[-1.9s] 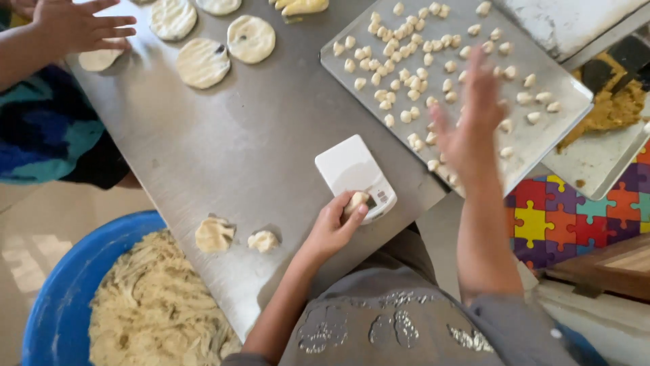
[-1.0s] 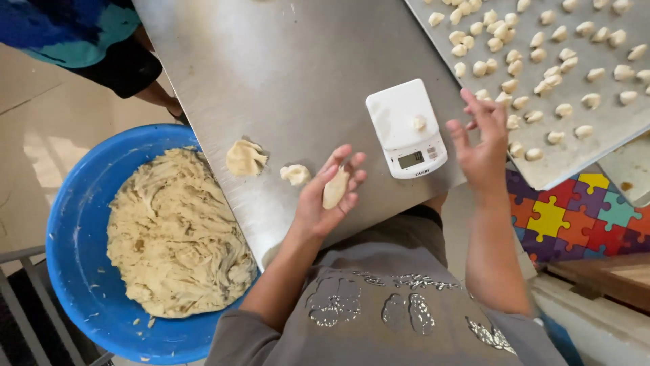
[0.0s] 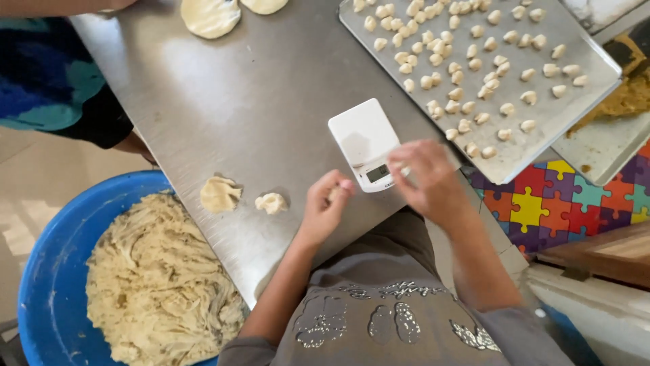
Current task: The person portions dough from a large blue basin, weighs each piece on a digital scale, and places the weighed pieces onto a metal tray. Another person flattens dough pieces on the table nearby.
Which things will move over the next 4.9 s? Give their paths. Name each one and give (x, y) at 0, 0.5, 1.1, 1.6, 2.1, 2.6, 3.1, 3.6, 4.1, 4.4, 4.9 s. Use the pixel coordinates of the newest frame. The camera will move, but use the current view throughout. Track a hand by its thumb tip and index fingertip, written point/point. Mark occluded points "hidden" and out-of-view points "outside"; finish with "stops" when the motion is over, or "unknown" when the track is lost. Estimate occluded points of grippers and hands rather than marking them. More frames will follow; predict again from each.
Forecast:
hand-sized dough lump: (334, 194) (342, 178) (348, 203) (335, 199) (337, 184) (370, 179) (391, 211) (324, 209) (353, 204) (356, 201) (362, 195)
small dough piece: hidden hidden (387, 133) (370, 127) (379, 143) hidden hidden hidden hidden hidden hidden
small dough piece: hidden hidden hidden hidden hidden hidden (387, 142) (376, 141) (483, 154) (398, 174) (453, 180)
left hand: (350, 183)/(354, 193) (345, 177)/(342, 155) (347, 188)/(345, 162) (318, 180)/(350, 191) (344, 187)/(347, 169) (371, 181)/(379, 174) (396, 221)/(392, 222) (323, 207)/(329, 195) (343, 190)/(362, 202) (375, 178)/(391, 186) (346, 179)/(355, 177)
right hand: (391, 174)/(385, 163) (422, 119)/(443, 86) (378, 140)/(392, 130) (409, 123)/(405, 121) (372, 148)/(377, 138) (397, 160)/(407, 129) (383, 148)/(395, 131) (407, 129)/(397, 117) (489, 158)/(483, 153) (391, 184)/(390, 165) (439, 189)/(439, 177)

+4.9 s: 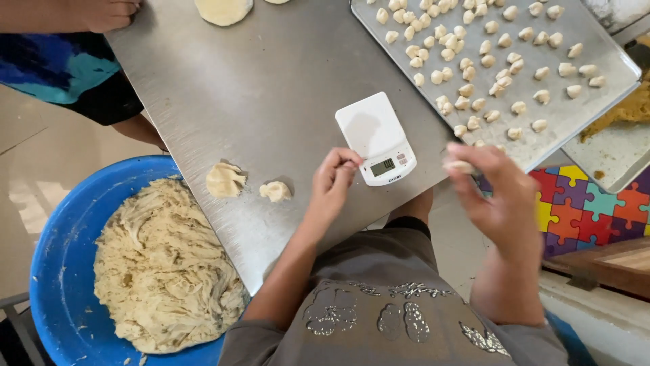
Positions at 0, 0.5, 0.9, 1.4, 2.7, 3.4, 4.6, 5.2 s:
hand-sized dough lump: (366, 180) (372, 174) (387, 195) (350, 201) (348, 181) (312, 191) (371, 204) (309, 184)
small dough piece: hidden hidden hidden (369, 130) (462, 165) (378, 123) hidden hidden
left hand: (351, 163)/(360, 162) (377, 176)/(378, 169) (382, 190)/(393, 197) (355, 192)/(351, 208) (346, 181)/(353, 175) (295, 175)/(330, 195) (363, 196)/(370, 203) (313, 187)/(315, 164)
right hand: (444, 175)/(445, 163) (431, 149)/(444, 119) (379, 202)/(376, 191) (402, 125)/(401, 115) (453, 164)/(436, 152) (391, 126)/(390, 114) (369, 163)/(371, 143) (421, 116)/(412, 105)

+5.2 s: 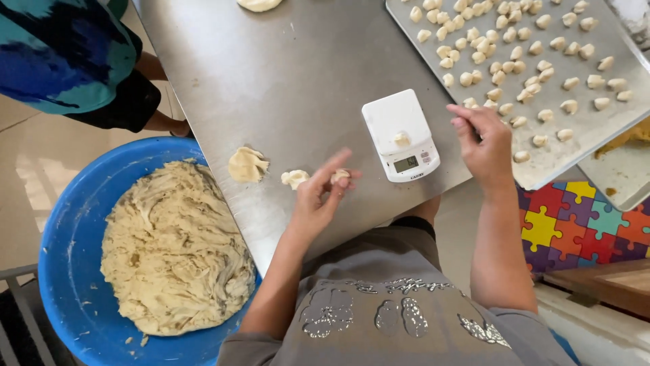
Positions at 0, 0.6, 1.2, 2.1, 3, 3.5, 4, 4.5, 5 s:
hand-sized dough lump: (340, 177) (398, 173) (362, 169) hidden hidden hidden hidden hidden (342, 146)
small dough piece: (400, 138) (412, 137) (426, 135) (504, 145) hidden hidden hidden hidden hidden
small dough piece: hidden hidden hidden hidden (404, 127) (404, 127) (400, 158) (443, 130) (399, 118)
left hand: (345, 180)/(348, 157) (394, 173)/(394, 181) (359, 172)/(367, 158) (393, 149)/(392, 149) (381, 135)/(378, 136) (326, 144)/(339, 148) (397, 156)/(395, 167) (355, 143)/(353, 133) (341, 140)/(344, 130)
right hand: (454, 119)/(447, 108) (394, 181)/(391, 165) (431, 137)/(439, 124) (486, 150)/(492, 136) (434, 155)/(448, 111) (416, 129)/(415, 115) (394, 170)/(395, 143) (428, 137)/(461, 117) (440, 101)/(432, 95)

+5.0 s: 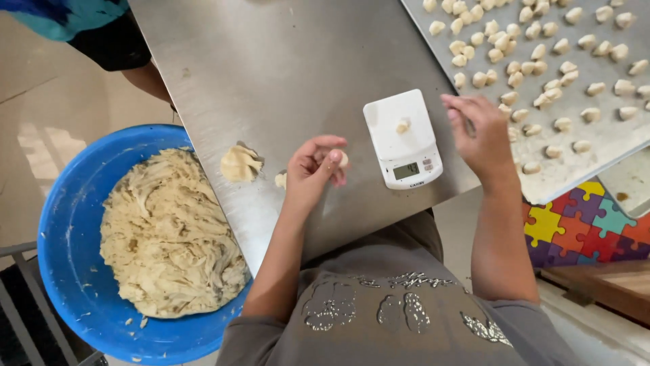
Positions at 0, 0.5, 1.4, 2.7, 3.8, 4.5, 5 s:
hand-sized dough lump: (338, 159) (404, 115) hidden hidden hidden hidden hidden
small knobbly dough lump: (282, 180) (282, 180) (282, 180) (347, 196) (391, 184) (409, 191) (423, 218)
small dough piece: (402, 126) (537, 116) hidden hidden hidden hidden hidden
left hand: (337, 152)/(341, 140) (355, 122)/(369, 118) outside (316, 219)/(307, 158) (397, 188)/(409, 190) (422, 195)/(406, 213) (443, 222)/(428, 237)
right hand: (447, 112)/(440, 104) (534, 115)/(532, 101) outside (371, 183)/(353, 124) (410, 200)/(414, 173) (442, 215)/(429, 194) (463, 250)/(457, 224)

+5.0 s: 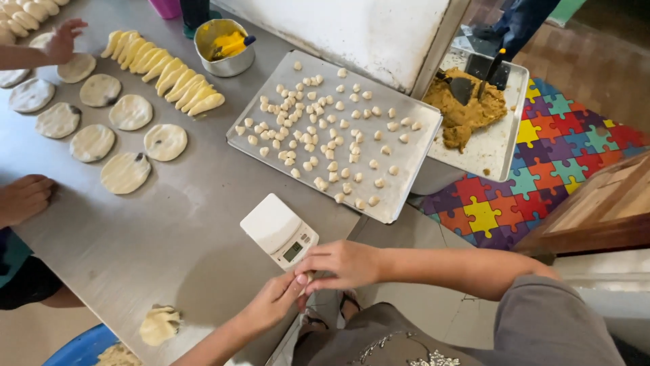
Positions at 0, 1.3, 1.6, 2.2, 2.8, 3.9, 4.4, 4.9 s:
small knobbly dough lump: (305, 278) hidden hidden (257, 242) (268, 271) (238, 250) (253, 242) (233, 255)
small dough piece: hidden hidden hidden hidden (301, 204) (276, 211) hidden hidden
left hand: (303, 274)/(307, 290) (236, 247)/(255, 250) (247, 252)/(254, 250) (271, 240)/(277, 232) (260, 259)/(284, 267) (250, 246)/(263, 242) (273, 237)/(280, 231) (283, 258)/(293, 269)
right hand: (309, 288)/(296, 272) (303, 202)/(297, 198) (281, 229)/(270, 219) (277, 242)/(264, 234) (301, 207)/(292, 198) (275, 211)/(276, 204) (304, 162)/(301, 136) (279, 235)/(276, 228)

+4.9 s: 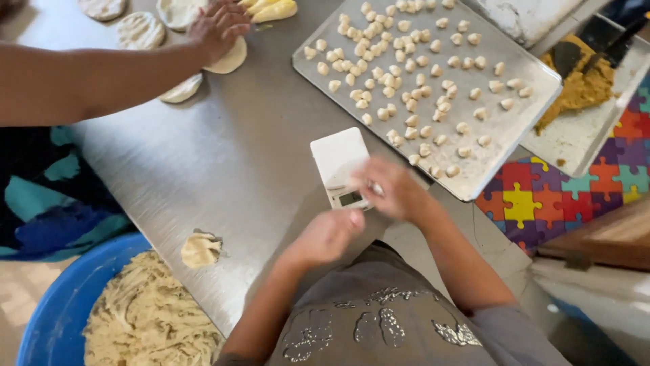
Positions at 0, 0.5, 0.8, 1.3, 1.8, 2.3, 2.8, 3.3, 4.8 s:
small knobbly dough lump: (309, 203) (283, 213) (278, 213) (311, 205) (333, 212) (309, 213) (297, 202) (316, 187) (331, 189)
small dough piece: hidden (341, 155) (341, 155) (426, 112) hidden hidden hidden hidden hidden
left hand: (356, 218)/(361, 231) (270, 193)/(279, 185) (256, 190)/(284, 213) (299, 185)/(322, 197) (334, 190)/(346, 206) (312, 211)/(317, 222) (276, 184)/(313, 204) (324, 181)/(333, 177) (328, 187)/(331, 201)
right hand: (352, 191)/(351, 181) (374, 148)/(369, 133) (363, 149)/(356, 140) (431, 110)/(436, 103) (331, 207)/(325, 195) (354, 143)/(354, 138) (338, 170)/(337, 161) (328, 200)/(321, 175) (328, 196)/(326, 185)

